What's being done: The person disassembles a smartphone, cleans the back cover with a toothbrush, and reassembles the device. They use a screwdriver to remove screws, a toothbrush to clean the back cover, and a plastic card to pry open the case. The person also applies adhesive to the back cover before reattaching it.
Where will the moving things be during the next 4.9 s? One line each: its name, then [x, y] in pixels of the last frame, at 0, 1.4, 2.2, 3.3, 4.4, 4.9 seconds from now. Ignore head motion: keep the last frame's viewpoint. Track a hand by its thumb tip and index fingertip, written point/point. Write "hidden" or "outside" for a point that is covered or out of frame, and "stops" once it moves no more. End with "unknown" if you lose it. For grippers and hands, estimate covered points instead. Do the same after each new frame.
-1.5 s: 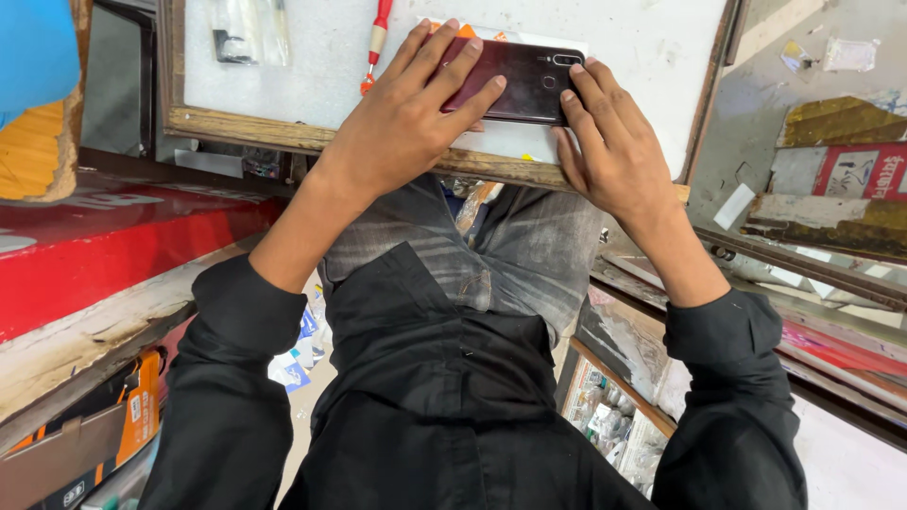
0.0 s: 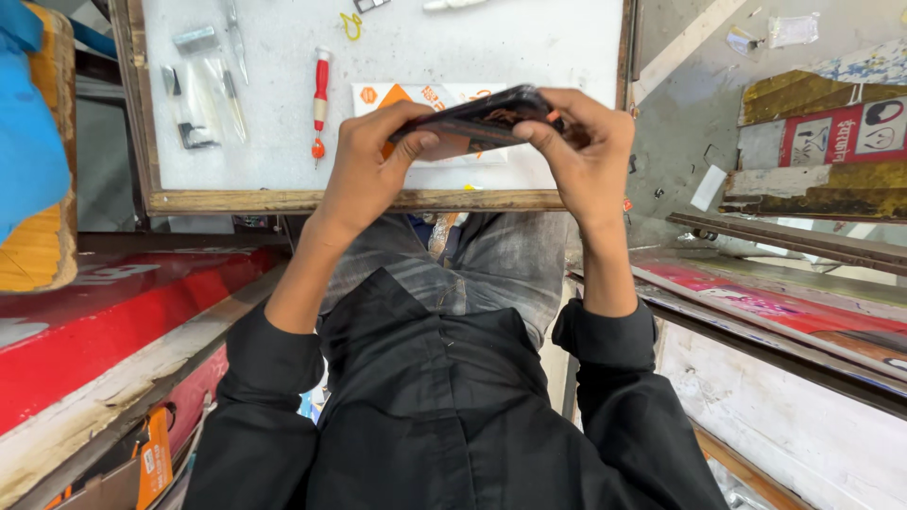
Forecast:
dark red smartphone body: [479, 116] [478, 62] [516, 56] [468, 276] [477, 332] [477, 355]
phone display panel with printed film: [468, 137] [456, 77] [478, 75] [489, 366] [478, 453] [484, 470]
left hand: [440, 137]/[436, 118] [500, 116]/[434, 10] [512, 124]/[478, 0] [415, 397]/[436, 361] [510, 349]/[514, 324] [456, 367]/[455, 350]
right hand: [514, 124]/[523, 97] [433, 96]/[457, 11] [500, 133]/outside [475, 267]/[446, 249] [472, 335]/[479, 326] [477, 356]/[463, 335]

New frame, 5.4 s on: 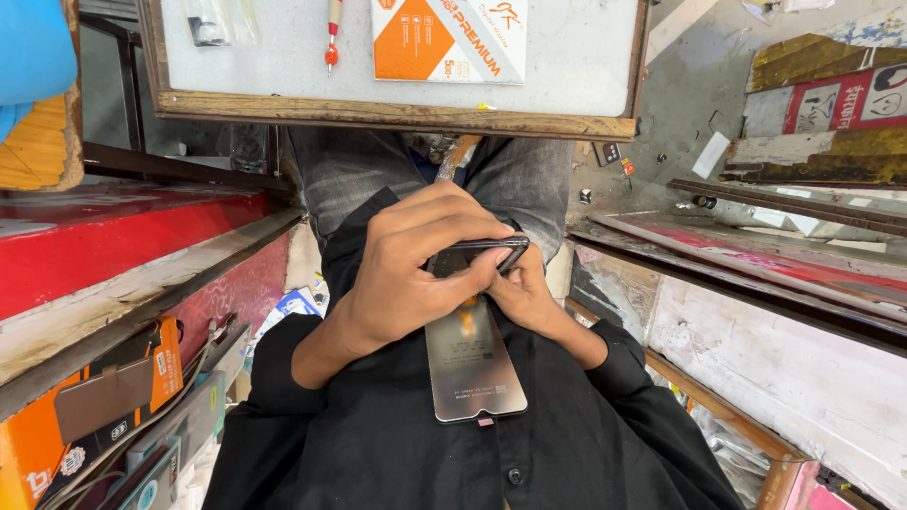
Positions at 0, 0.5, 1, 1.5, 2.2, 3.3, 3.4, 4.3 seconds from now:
dark red smartphone body: [479, 258] [482, 260] [482, 258] [487, 238] [524, 188] [497, 190] [492, 188] [465, 173]
phone display panel with printed film: [473, 361] [482, 332] [481, 329] [496, 291] [536, 232] [469, 197] [466, 195] [450, 185]
left hand: [499, 256]/[502, 228] [504, 262]/[507, 232] [502, 254]/[499, 226] [456, 224]/[449, 205] [473, 218]/[472, 197] [466, 191]/[477, 178] [461, 192]/[472, 180] [436, 187]/[442, 179]
right hand: [481, 271]/[478, 258] [486, 275]/[486, 261] [479, 273]/[480, 261] [493, 235]/[476, 220] [541, 187]/[517, 173] [512, 177]/[513, 150] [518, 170]/[516, 150] [491, 191]/[492, 175]

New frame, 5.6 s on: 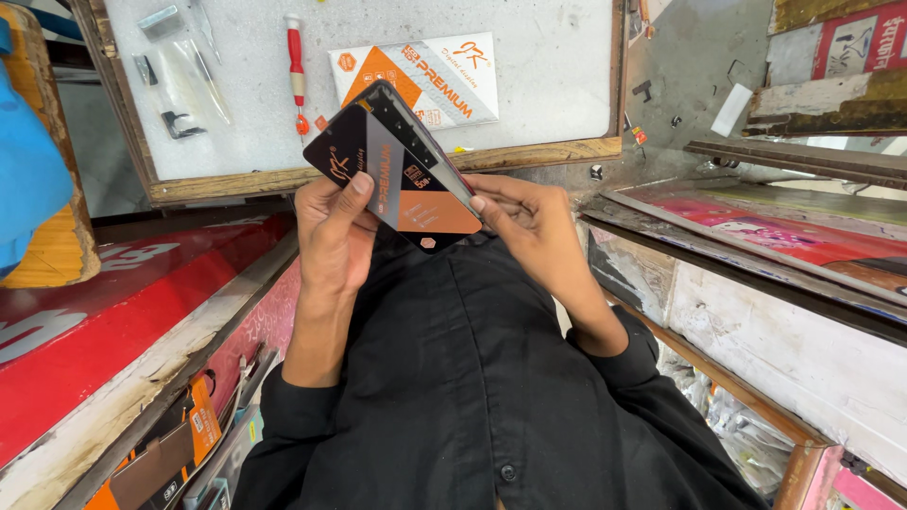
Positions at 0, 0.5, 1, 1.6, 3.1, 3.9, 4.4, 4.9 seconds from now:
dark red smartphone body: [418, 156] [414, 162] [400, 143] [395, 140] [423, 135] [492, 166] [489, 144] [486, 120]
phone display panel with printed film: [393, 177] [385, 183] [367, 159] [372, 151] [420, 135] [499, 167] [500, 134] [493, 121]
small black SIM tray: hidden hidden hidden hidden hidden hidden [408, 17] [424, 44]
left hand: [361, 181]/[375, 168] [348, 184]/[355, 161] [322, 164]/[335, 136] [326, 157]/[339, 131] [390, 138]/[336, 56] outside [390, 9]/outside [457, 76]/[456, 57]
right hand: [474, 201]/[465, 177] [485, 205]/[479, 177] [468, 204]/[464, 173] [456, 211]/[440, 187] [489, 188]/[469, 168] [515, 132]/[485, 136] [517, 115]/[487, 116] [502, 111]/[492, 87]

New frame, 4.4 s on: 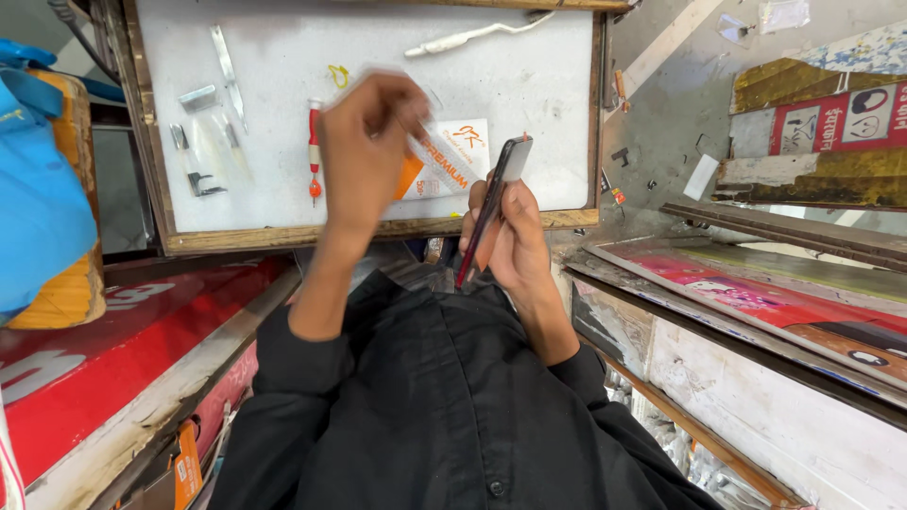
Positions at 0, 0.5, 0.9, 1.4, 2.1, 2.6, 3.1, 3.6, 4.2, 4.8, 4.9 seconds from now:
dark red smartphone body: [490, 210] [492, 193] [491, 195] [478, 208] [470, 229] [480, 180] [464, 125] [460, 137] [479, 160] [438, 155] [438, 155]
phone display panel with printed film: [500, 203] [496, 194] [494, 196] [489, 207] [482, 228] [488, 177] [458, 123] [415, 139] [349, 146] [303, 157] [304, 157]
small black SIM tray: [429, 103] [442, 128] [453, 148] [467, 174] hidden hidden hidden hidden hidden hidden hidden
left hand: [415, 96]/[416, 89] [470, 160]/[470, 145] [467, 156]/[464, 145] [458, 177]/[468, 145] [470, 190]/[484, 144] [461, 152]/[466, 114] [471, 178]/[449, 91] [438, 194]/[410, 104] [378, 184]/[338, 103] [315, 168]/[303, 148] [314, 168]/[301, 150]
right hand: [517, 188]/[490, 185] [503, 184]/[495, 160] [491, 182]/[508, 146] [497, 185]/[492, 154] [491, 199]/[476, 163] [552, 157]/[495, 134] [477, 164]/[482, 89] [478, 192]/[509, 80] [491, 206]/[531, 107] [478, 191]/[479, 112] [475, 195]/[476, 112]

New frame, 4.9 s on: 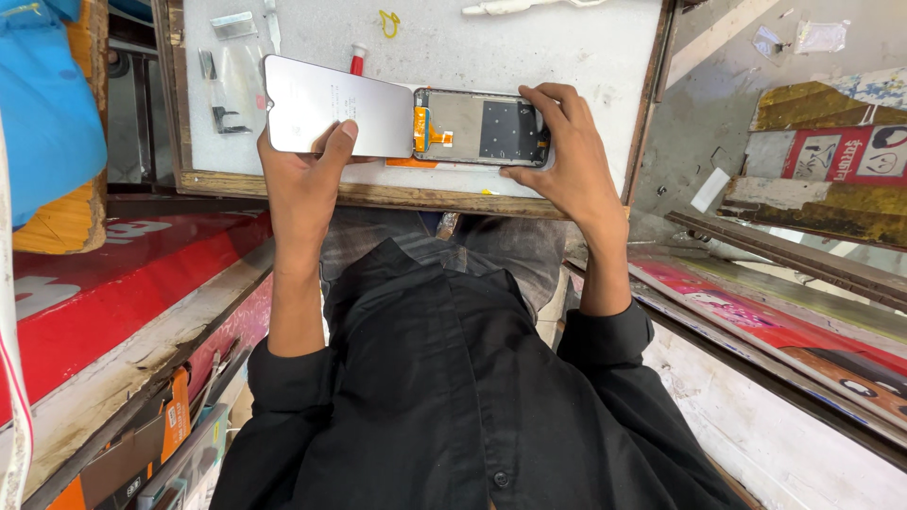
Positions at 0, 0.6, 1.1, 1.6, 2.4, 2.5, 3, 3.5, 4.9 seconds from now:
phone display panel with printed film: [339, 109] [325, 114] [327, 121] [336, 127] [336, 123] [336, 123] [332, 125] [326, 120] [322, 119]
red precision screwdriver: [357, 62] [357, 62] [409, 33] [521, 75] [530, 65] stops
left hand: [347, 123]/[335, 101] [308, 115]/[293, 88] [287, 110]/[285, 95] [292, 122]/[260, 100] [385, 173]/[372, 100] [393, 169]/[395, 91] [391, 169]/[399, 82] stops
right hand: [506, 177]/[522, 89] [455, 97]/[434, 61] [471, 30]/[469, 15] [562, 97]/[569, 79] [567, 95]/[581, 70] [562, 104]/[580, 78] [535, 138]/[547, 119] [529, 140]/[539, 129] [525, 138]/[535, 151]

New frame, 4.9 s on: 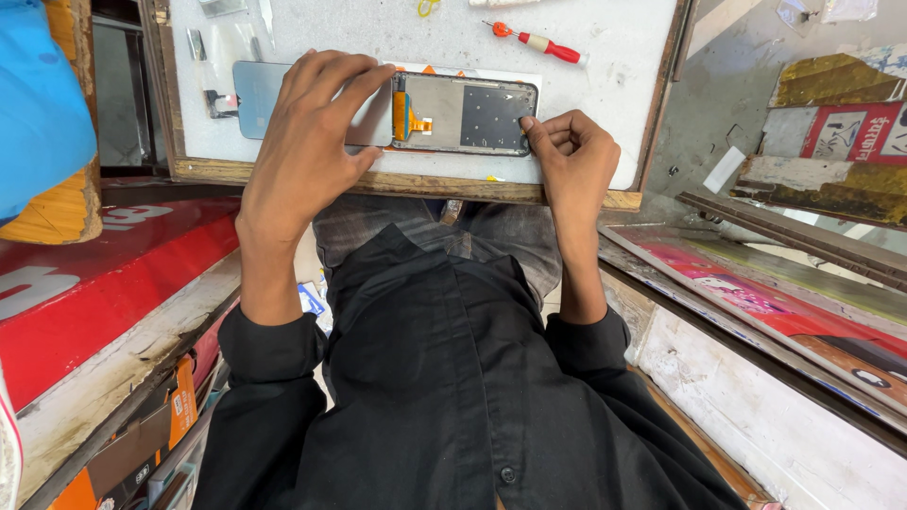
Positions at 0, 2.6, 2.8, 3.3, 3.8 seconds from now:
glue tube with green cap: hidden hidden hidden [631, 135] [641, 258]
left hand: [379, 154]/[390, 68] [332, 116]/[328, 105] [327, 113]/[328, 99] [450, 145]/[458, 124] [587, 225]/[601, 201]
right hand: [527, 120]/[538, 133] outside outside [620, 169]/[629, 130] [623, 288]/[607, 205]

